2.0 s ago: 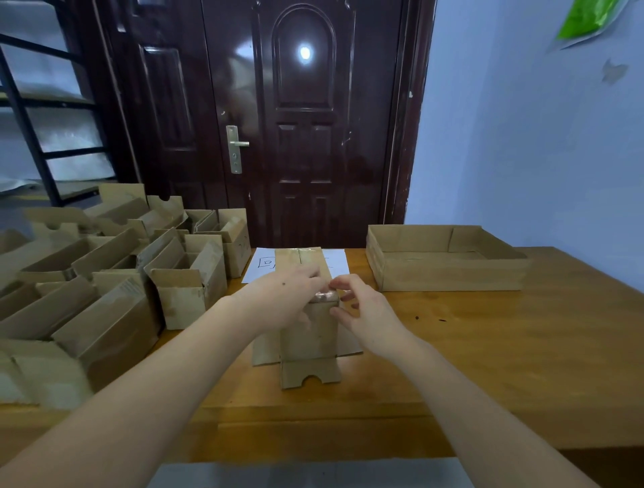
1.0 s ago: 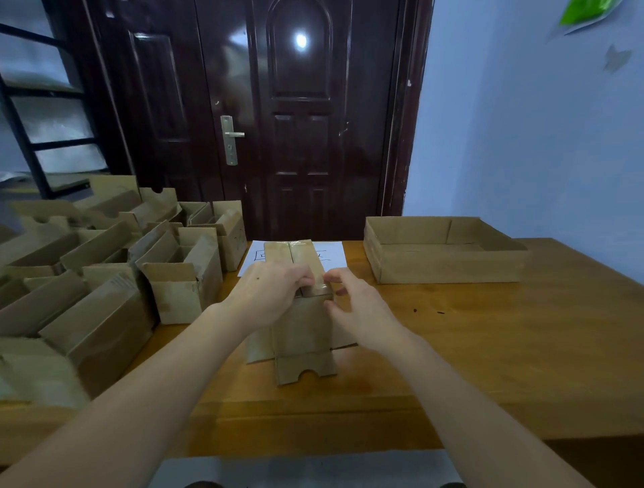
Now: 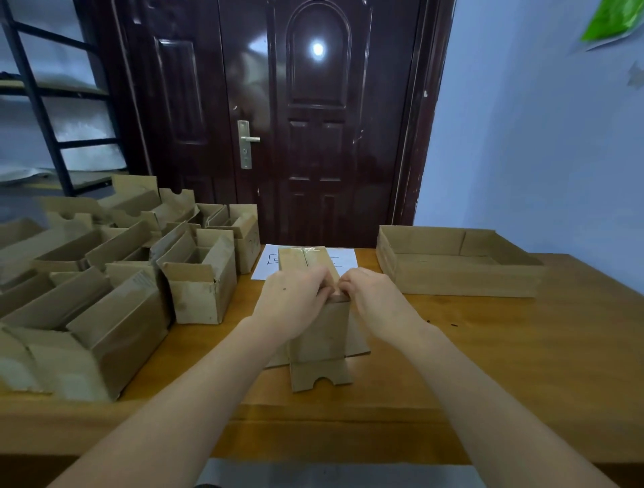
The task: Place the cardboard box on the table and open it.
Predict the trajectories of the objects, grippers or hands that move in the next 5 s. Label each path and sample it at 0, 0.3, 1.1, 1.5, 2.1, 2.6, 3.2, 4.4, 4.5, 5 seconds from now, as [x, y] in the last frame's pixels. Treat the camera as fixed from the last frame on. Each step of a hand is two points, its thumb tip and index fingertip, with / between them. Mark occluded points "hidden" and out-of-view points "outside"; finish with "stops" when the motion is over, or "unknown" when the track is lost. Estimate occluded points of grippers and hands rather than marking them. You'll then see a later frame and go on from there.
strip of clear packing tape: [332, 288] [334, 289] [338, 293] stops
left hand: [331, 282]/[327, 284] [329, 287]/[321, 291] [331, 298]/[332, 286] [323, 305]/[341, 270] [324, 296]/[335, 279] [322, 303]/[337, 279] [336, 284]/[344, 277] [331, 287]/[331, 289] stops
right hand: [344, 285]/[338, 286] [339, 286]/[345, 293] [342, 290]/[348, 292] [348, 293]/[350, 291] [346, 294]/[340, 289] [352, 301]/[349, 304] [351, 304]/[348, 308] [355, 299]/[358, 301] [356, 302]/[357, 295] [346, 296]/[344, 287]

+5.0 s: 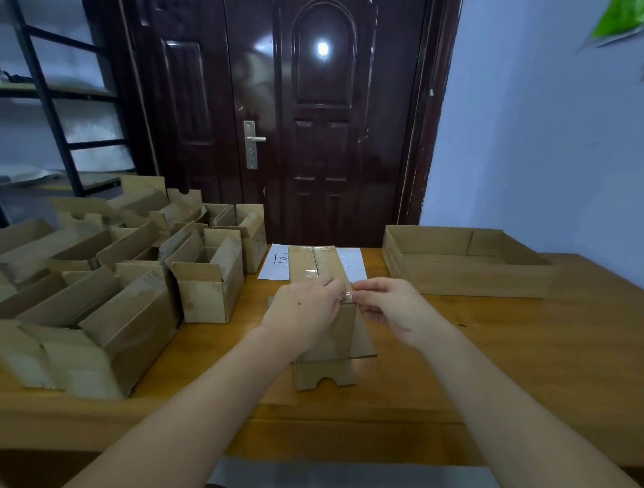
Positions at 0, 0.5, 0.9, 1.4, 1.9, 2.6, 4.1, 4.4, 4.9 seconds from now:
small brown cardboard box: [323, 317] [322, 317] [322, 316] [321, 317] [319, 316] [321, 320] [342, 356] [340, 356] [346, 357]
strip of clear packing tape: [348, 293] [343, 281] [339, 282] [323, 282] [319, 273] [320, 281] [352, 322] [353, 317] [349, 315]
left hand: [340, 288]/[339, 290] [334, 280]/[336, 272] [328, 289]/[335, 276] [332, 294]/[315, 252] [319, 284]/[314, 258] [312, 284]/[304, 237] [359, 289]/[363, 268] [353, 269]/[352, 270] [348, 286]/[350, 270]
right hand: [353, 295]/[351, 286] [353, 277]/[344, 273] [327, 291]/[331, 286] [333, 281]/[336, 285] [330, 271]/[334, 278] [325, 285]/[340, 295] [362, 279]/[362, 274] [363, 270]/[354, 264] [358, 282]/[346, 272]

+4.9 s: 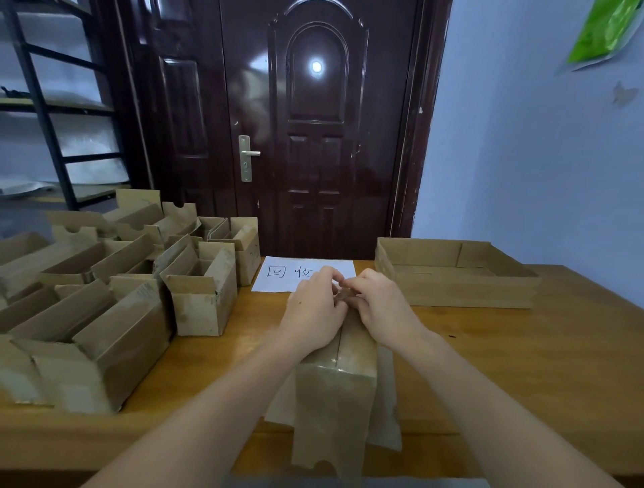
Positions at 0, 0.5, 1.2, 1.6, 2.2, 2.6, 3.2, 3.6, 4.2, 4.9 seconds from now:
small brown cardboard box: [338, 368] [341, 366] [342, 366] [342, 363] [343, 360] [339, 356] [337, 355] [335, 353] stops
left hand: [340, 298]/[342, 282] [336, 290]/[342, 286] [346, 283]/[338, 288] [346, 294]/[347, 282] [337, 286]/[337, 302] [336, 304]/[333, 306] [337, 310]/[338, 305] [334, 302]/[331, 312] [328, 307]/[326, 321] [330, 306]/[327, 321]
right hand: [350, 294]/[339, 285] [351, 284]/[350, 291] [347, 300]/[345, 300] [348, 294]/[346, 294] [351, 306]/[340, 295] [352, 298]/[339, 289] [348, 303]/[337, 298] [335, 313]/[332, 302] [329, 324]/[327, 307] [333, 320]/[327, 307]

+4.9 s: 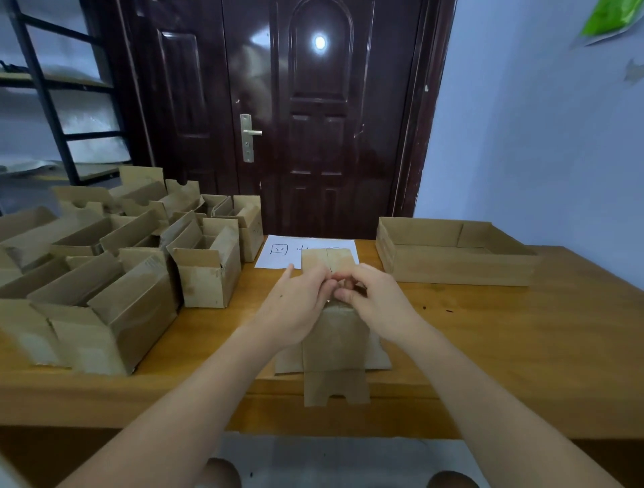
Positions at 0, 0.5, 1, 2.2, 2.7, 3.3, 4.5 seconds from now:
strip of clear packing tape: [335, 291] [338, 285] [336, 291] [344, 289] [346, 294] [347, 299] [360, 305]
left hand: [331, 277]/[328, 291] [338, 286]/[339, 279] [340, 286]/[336, 290] [350, 292]/[346, 276] [345, 285]/[335, 291] [345, 281]/[337, 288] [363, 305]/[353, 279]
right hand: [335, 291]/[328, 278] [343, 284]/[341, 290] [335, 294]/[338, 294] [348, 281]/[338, 280] [353, 295]/[357, 302] [353, 291]/[358, 295] [371, 301]/[359, 291]

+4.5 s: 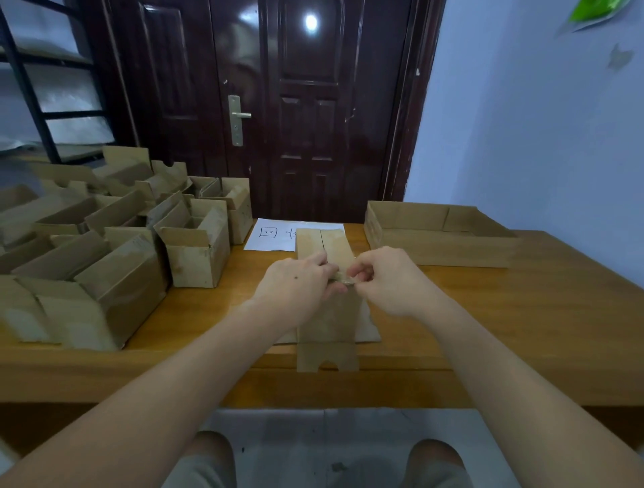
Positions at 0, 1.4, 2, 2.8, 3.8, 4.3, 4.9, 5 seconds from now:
strip of clear packing tape: [345, 281] [334, 269] [337, 264] [337, 267] [338, 270] [335, 264] [336, 244] [339, 233]
left hand: [348, 281]/[339, 257] [325, 269]/[329, 267] [332, 269]/[329, 264] [335, 265]/[333, 256] [333, 263]/[331, 270] [324, 270]/[330, 265] [342, 236]/[326, 248] [346, 225]/[322, 239]
right hand: [356, 277]/[344, 268] [332, 274]/[335, 264] [333, 265]/[330, 266] [335, 270]/[333, 257] [327, 278]/[332, 273] [338, 261]/[329, 257] [335, 251]/[331, 236] [340, 238]/[339, 228]

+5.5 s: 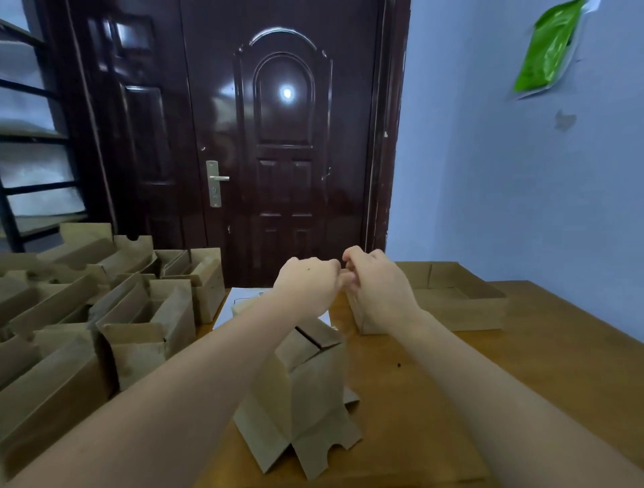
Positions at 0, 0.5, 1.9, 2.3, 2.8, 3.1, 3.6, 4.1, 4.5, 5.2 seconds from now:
small brown cardboard box: [294, 382] [294, 382] [291, 377] [286, 377] [286, 380] [286, 382] [281, 369] [283, 368] [284, 362] [292, 333]
left hand: [345, 274]/[338, 266] [342, 285]/[321, 281] [320, 382]/[317, 333] [311, 367]/[307, 326] [276, 359]/[267, 324] [273, 364]/[249, 327] [233, 312]/[231, 302] [210, 342]/[218, 337] [205, 415]/[204, 355] [240, 329]/[212, 316]
right hand: [350, 273]/[347, 262] [375, 276]/[372, 272] [340, 294]/[331, 291] [310, 319]/[315, 299] [306, 370]/[301, 316] [303, 379]/[298, 337] [320, 322]/[333, 329] [351, 338]/[354, 317] [345, 377]/[373, 322] [341, 329]/[339, 321]

